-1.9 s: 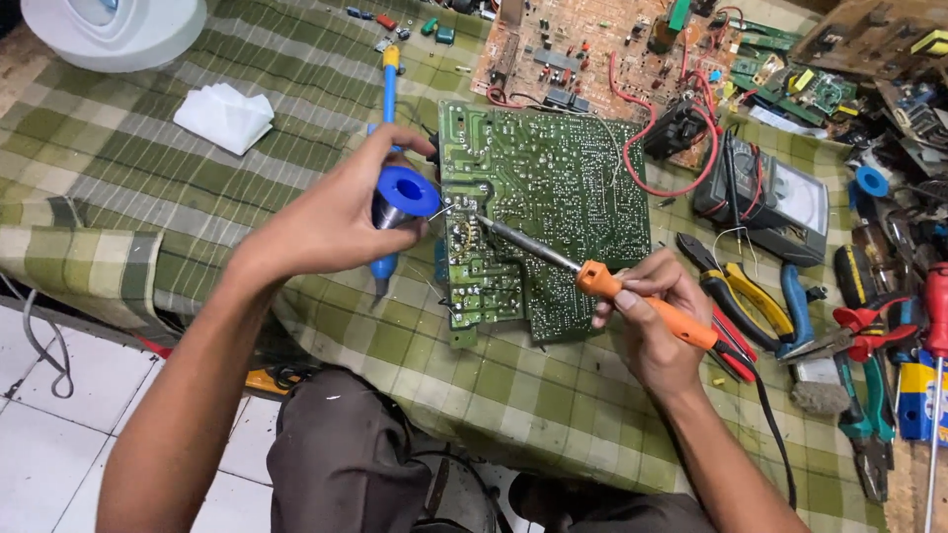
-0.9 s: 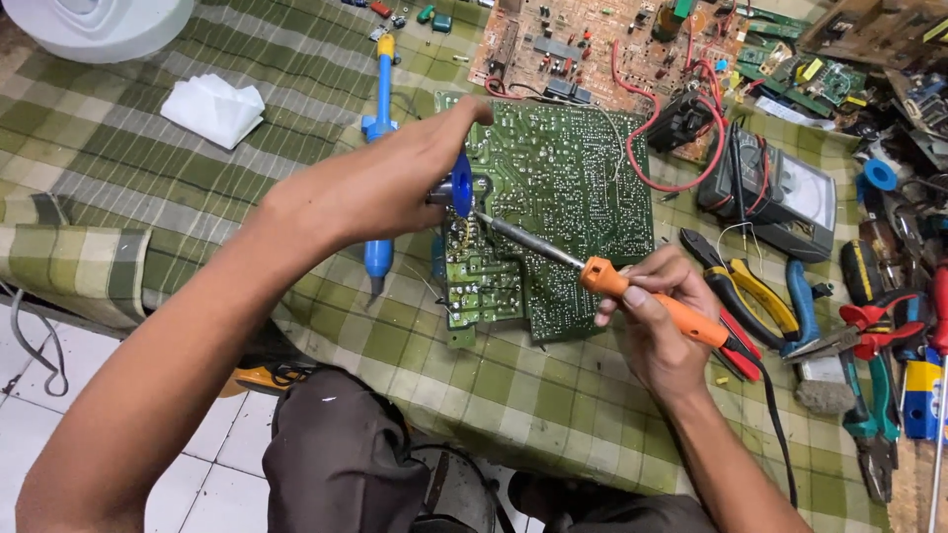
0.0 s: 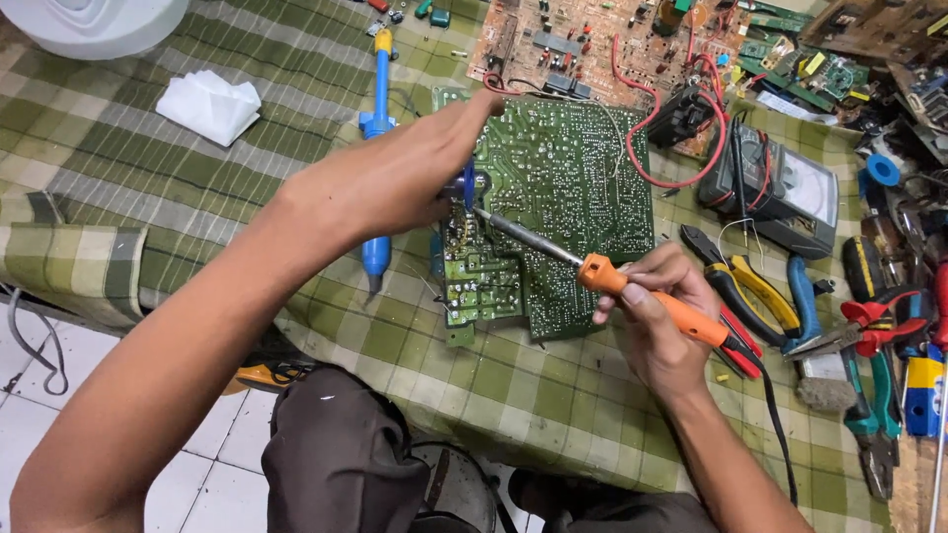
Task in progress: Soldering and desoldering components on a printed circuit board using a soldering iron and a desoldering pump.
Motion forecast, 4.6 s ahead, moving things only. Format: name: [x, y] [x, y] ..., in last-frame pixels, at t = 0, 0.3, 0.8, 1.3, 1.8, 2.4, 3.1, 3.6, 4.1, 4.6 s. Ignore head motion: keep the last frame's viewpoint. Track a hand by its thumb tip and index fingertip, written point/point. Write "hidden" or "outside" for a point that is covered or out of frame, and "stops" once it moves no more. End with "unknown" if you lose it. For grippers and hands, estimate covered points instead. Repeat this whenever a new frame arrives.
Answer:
blue solder wire spool: [462, 187] [464, 186] [463, 186] [466, 187] [469, 189] [423, 171] [493, 361] [520, 389] [480, 373] [348, 268]
orange-handled soldering iron: [598, 272] [598, 275] [598, 275] [595, 281] [595, 281] [595, 280] [580, 299] [596, 310] [615, 291] [638, 259]
left hand: [427, 190]/[489, 125] [427, 193]/[493, 117] [426, 195]/[489, 122] [424, 194]/[491, 122] [426, 192]/[499, 122] [417, 202]/[453, 107] [520, 386]/[503, 284] [555, 404]/[534, 322] [507, 395]/[493, 329] [395, 274]/[326, 232]
right hand: [631, 290]/[643, 295] [630, 291]/[641, 296] [630, 295]/[641, 300] [623, 299]/[636, 304] [621, 301]/[634, 306] [621, 303]/[636, 306] [602, 329]/[616, 329] [565, 391]/[560, 374] [581, 352]/[579, 353] [655, 308]/[659, 298]

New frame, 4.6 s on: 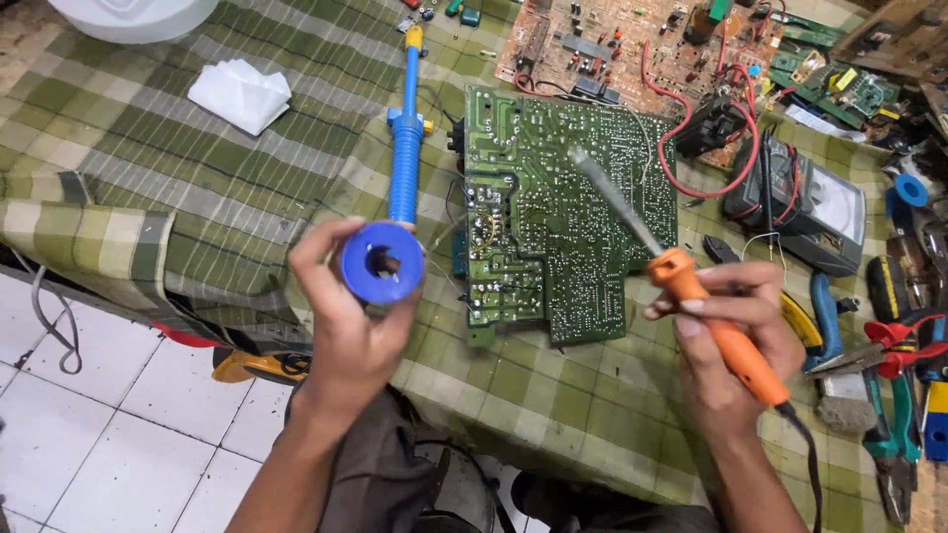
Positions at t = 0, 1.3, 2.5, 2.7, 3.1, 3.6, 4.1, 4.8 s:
blue solder wire spool: [382, 264] [429, 235] [438, 212] [438, 213] [438, 212] [444, 213] [433, 225] [441, 216]
orange-handled soldering iron: [673, 268] [634, 276] [631, 276] [630, 276] [626, 281] [625, 285] [625, 283] [635, 275]
left hand: [426, 272]/[364, 227] [448, 259]/[421, 200] [454, 238]/[433, 173] [455, 239]/[435, 173] [456, 238]/[434, 172] [465, 243]/[438, 175] [454, 252]/[428, 185] [462, 245]/[436, 176]
right hand: [688, 318]/[692, 308] [667, 298]/[678, 296] [666, 295]/[675, 295] [664, 296]/[673, 298] [660, 304]/[669, 304] [657, 310]/[667, 312] [659, 305]/[668, 308] [672, 291]/[682, 291]

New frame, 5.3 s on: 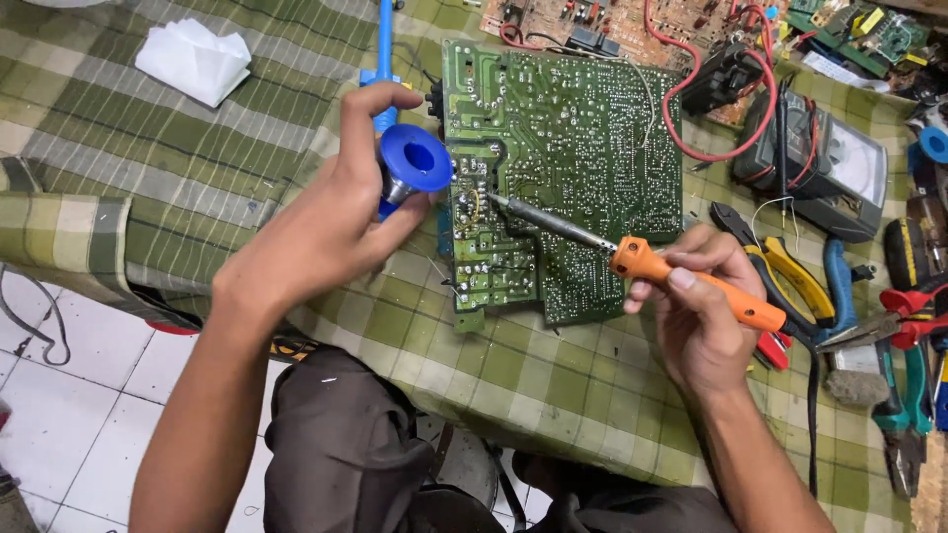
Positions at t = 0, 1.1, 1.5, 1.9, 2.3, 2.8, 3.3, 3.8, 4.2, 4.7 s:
blue solder wire spool: [412, 161] [428, 143] [432, 145] [435, 142] [437, 168] [440, 160] [447, 159] [452, 160] [459, 163] [440, 176]
left hand: [428, 196]/[415, 106] [441, 183]/[437, 92] [444, 183]/[446, 97] [447, 180]/[449, 97] [432, 203]/[470, 101] [435, 201]/[469, 97] [434, 194]/[473, 92] [441, 191]/[478, 95] [447, 197]/[483, 99] [437, 212]/[468, 105]

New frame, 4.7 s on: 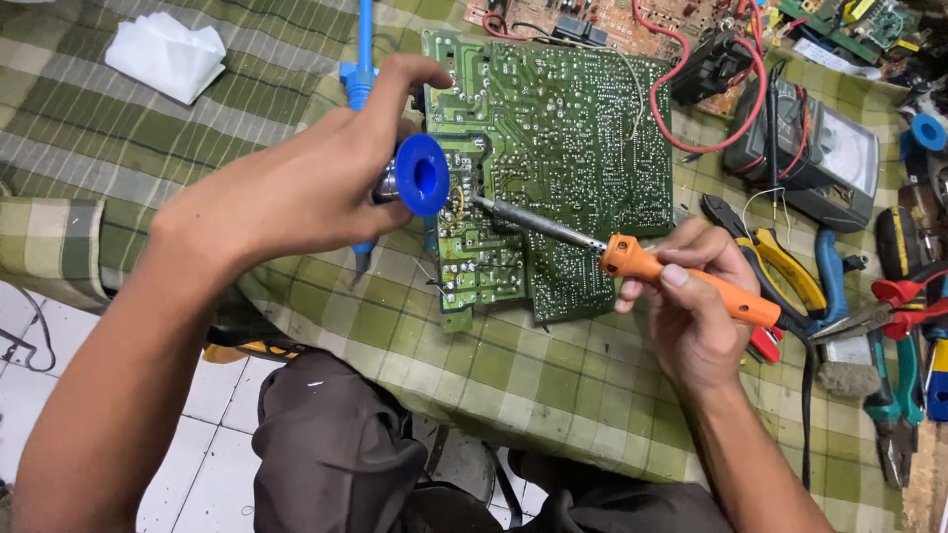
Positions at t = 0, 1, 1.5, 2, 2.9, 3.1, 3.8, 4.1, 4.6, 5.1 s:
blue solder wire spool: [416, 176] [442, 228] [409, 197] [410, 200] [430, 204] [435, 204] [433, 211] [440, 210] stops
left hand: [414, 214]/[444, 101] [428, 224]/[444, 123] [408, 201]/[405, 78] [424, 230]/[411, 107] [425, 221]/[441, 108] [423, 221]/[445, 108] [422, 223]/[446, 110] [420, 219]/[449, 109] stops

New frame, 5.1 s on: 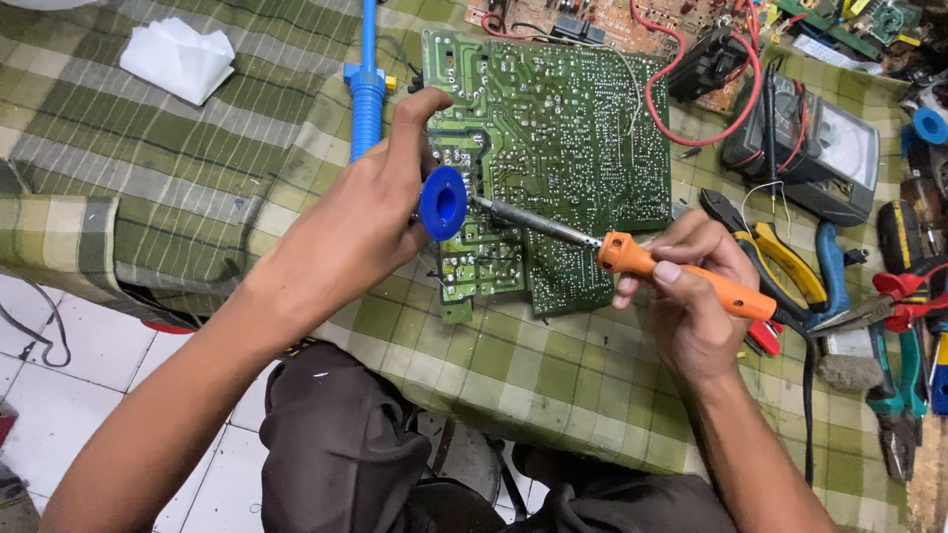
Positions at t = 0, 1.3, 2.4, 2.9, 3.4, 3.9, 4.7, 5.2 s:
blue solder wire spool: [440, 204] [270, 142] [275, 153] stops
blue and yellow desoldering pump: [367, 111] [367, 111] outside outside hidden [336, 31] [319, 38] [355, 55]
left hand: [414, 212]/[449, 109] [315, 128]/[240, 83] outside outside [241, 33]/outside [354, 75]/outside [270, 70]/[418, 34] [350, 84]/[436, 62]

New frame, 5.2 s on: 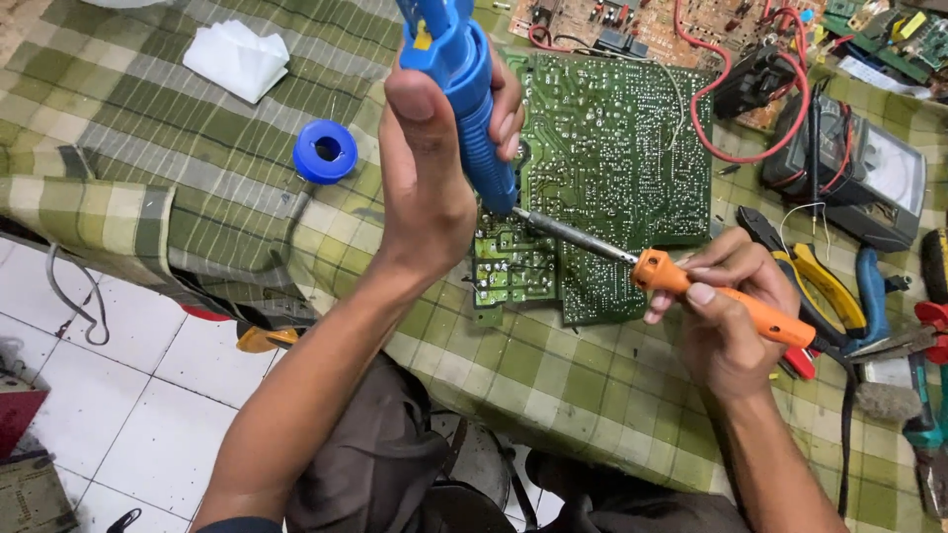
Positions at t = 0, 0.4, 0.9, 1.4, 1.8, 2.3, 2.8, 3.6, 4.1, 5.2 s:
orange-handled soldering iron: [655, 271] [743, 254] outside [945, 435] [787, 493] [845, 460] outside [616, 207] [624, 214] [640, 285]
blue and yellow desoldering pump: [458, 78] [461, 59] [540, 284] [528, 474] outside [600, 528] hidden [243, 123] [262, 131] [223, 99]
left hand: [434, 101]/[502, 80] [534, 71]/[507, 3] [531, 293]/[506, 269] [480, 423]/[489, 459] [544, 511]/outside [631, 489]/[589, 504] [213, 118]/[411, 136] [151, 137]/[324, 130] [164, 147]/[334, 141] [209, 165]/[331, 107]
right hand: [697, 288]/[710, 291] [801, 288]/[810, 286] outside outside outside outside outside [536, 325]/[584, 306] [552, 320]/[590, 314] [681, 321]/[684, 308]

